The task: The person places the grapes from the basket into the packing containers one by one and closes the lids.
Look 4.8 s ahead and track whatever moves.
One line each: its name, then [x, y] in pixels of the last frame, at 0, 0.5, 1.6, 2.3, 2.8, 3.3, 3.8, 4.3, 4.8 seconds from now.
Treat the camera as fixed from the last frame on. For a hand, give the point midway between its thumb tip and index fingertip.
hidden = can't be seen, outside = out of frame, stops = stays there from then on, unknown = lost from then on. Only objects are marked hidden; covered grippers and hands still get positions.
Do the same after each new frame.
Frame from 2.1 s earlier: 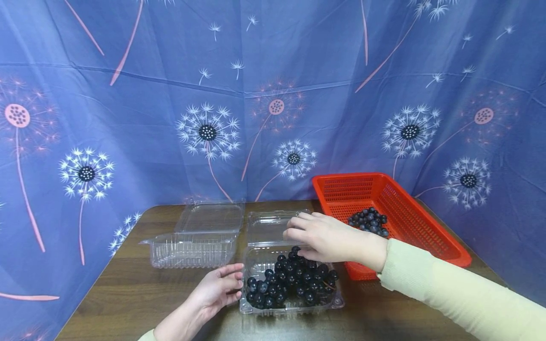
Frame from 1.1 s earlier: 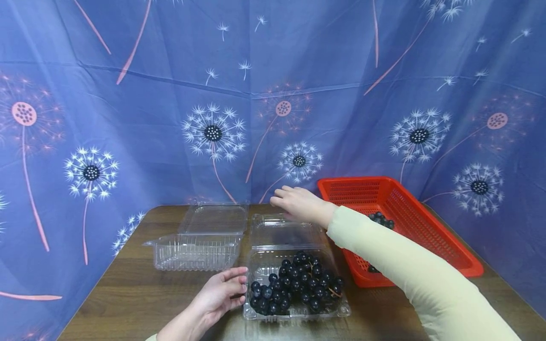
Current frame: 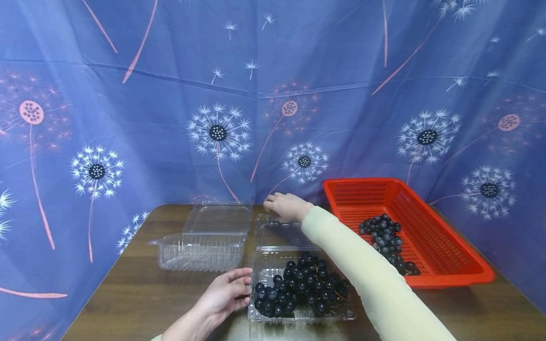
right hand: [277, 216] [284, 223] [289, 207] [289, 195] [288, 189] [290, 187] [294, 186] [298, 189] [300, 191]

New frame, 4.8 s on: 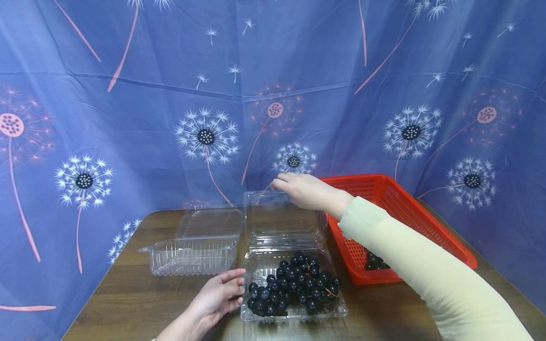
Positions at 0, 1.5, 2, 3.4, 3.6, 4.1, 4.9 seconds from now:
clear plastic clamshell container with grapes: [290, 261] [290, 269] [290, 274] [289, 278] stops
left hand: [248, 283] [247, 285] [245, 284] [247, 286] [247, 285] [242, 286] [243, 294]
right hand: [288, 190] [290, 218] [290, 233] [292, 280] [293, 286] [295, 294] [295, 297]

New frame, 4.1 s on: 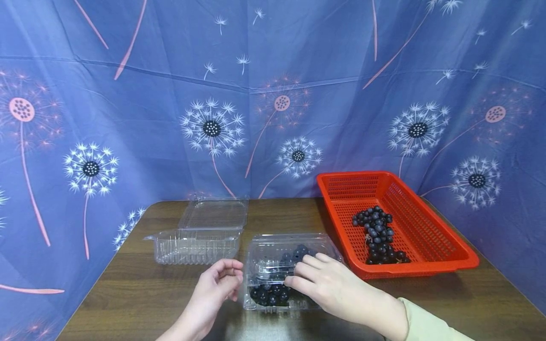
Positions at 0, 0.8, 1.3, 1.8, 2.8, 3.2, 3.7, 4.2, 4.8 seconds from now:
clear plastic clamshell container with grapes: [293, 272] [292, 272] [294, 273] [294, 273] [293, 273] [293, 273] [286, 264] stops
left hand: [246, 278] [247, 285] [247, 285] [248, 292] [251, 301] [251, 298] [247, 287] [245, 284] [242, 274]
right hand: [299, 286] [299, 289] [297, 297] [296, 304] [317, 310] [327, 305] [320, 293] [340, 293] [344, 290]

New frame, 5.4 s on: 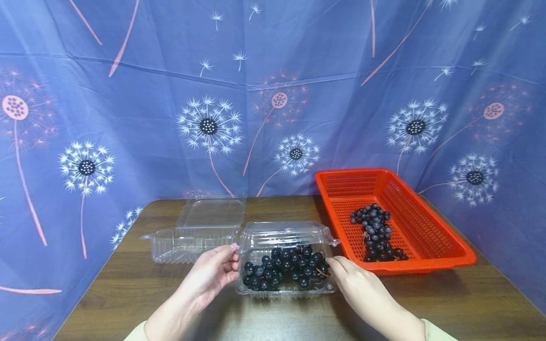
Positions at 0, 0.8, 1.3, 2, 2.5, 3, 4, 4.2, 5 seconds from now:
left hand: [242, 252] [243, 259] [243, 265] [239, 264] [238, 267] [238, 275] [237, 283] [239, 284] [245, 283]
right hand: [337, 266] [329, 263] [327, 265] [335, 275] [339, 272] [333, 279] [329, 289] stops

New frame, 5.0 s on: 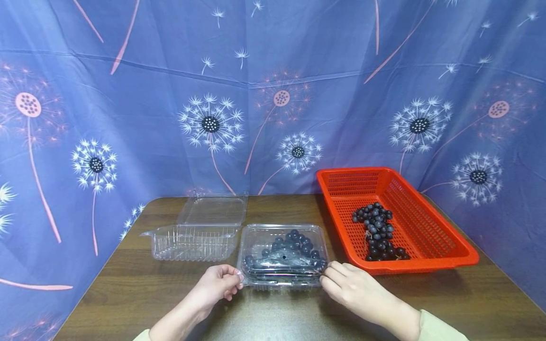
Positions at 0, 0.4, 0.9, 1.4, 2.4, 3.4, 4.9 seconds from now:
right hand: [332, 287] [334, 287] [342, 293] [342, 294] [338, 281] stops

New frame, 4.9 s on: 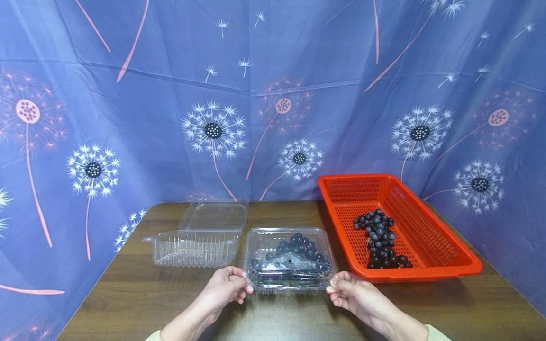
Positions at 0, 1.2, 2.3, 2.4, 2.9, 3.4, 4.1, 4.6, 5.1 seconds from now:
clear plastic clamshell container with grapes: [289, 260] [289, 257] [289, 249] [289, 249] [289, 249] [289, 250] [289, 250] [289, 248] [290, 243]
left hand: [251, 283] [250, 282] [251, 274] [252, 274] [253, 275] [254, 274] [255, 274] [255, 269] [257, 262]
right hand: [340, 287] [341, 286] [337, 280] [335, 286] [320, 291] [305, 277] [290, 276] [284, 269] [284, 258]

